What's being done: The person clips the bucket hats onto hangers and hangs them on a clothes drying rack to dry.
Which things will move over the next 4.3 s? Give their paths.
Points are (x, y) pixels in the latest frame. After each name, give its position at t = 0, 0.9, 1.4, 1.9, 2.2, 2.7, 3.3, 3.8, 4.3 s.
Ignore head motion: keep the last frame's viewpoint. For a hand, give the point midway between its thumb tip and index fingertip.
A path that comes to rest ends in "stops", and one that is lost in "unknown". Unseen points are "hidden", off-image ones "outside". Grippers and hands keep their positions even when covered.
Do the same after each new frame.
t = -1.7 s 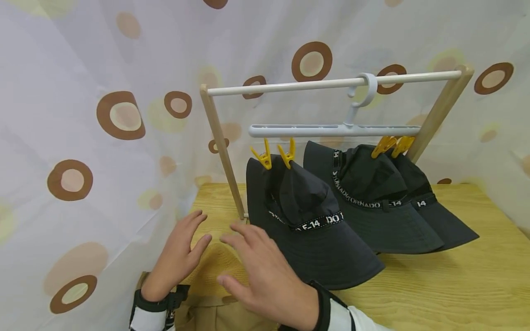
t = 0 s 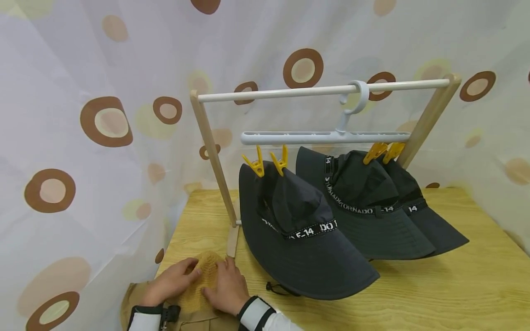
tan woven hat with khaki brim: (199, 292) (201, 302) (205, 305) (208, 308) (209, 308) (214, 305) (217, 304) (216, 302) (216, 307)
left hand: (211, 262) (206, 256) (209, 263) (208, 273) (202, 269) (205, 266) (200, 267) (187, 271) (191, 277)
right hand: (217, 272) (223, 268) (217, 268) (222, 274) (227, 269) (234, 264) (235, 261) (261, 230) (260, 170)

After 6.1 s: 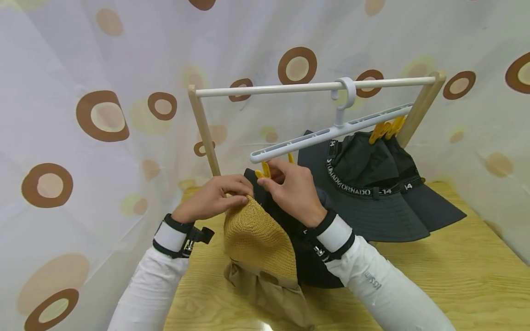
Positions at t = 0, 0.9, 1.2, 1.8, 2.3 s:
tan woven hat with khaki brim: (262, 256) (266, 230) (264, 229) (262, 217) (260, 214)
left hand: (258, 200) (262, 186) (262, 185) (262, 179) (258, 170)

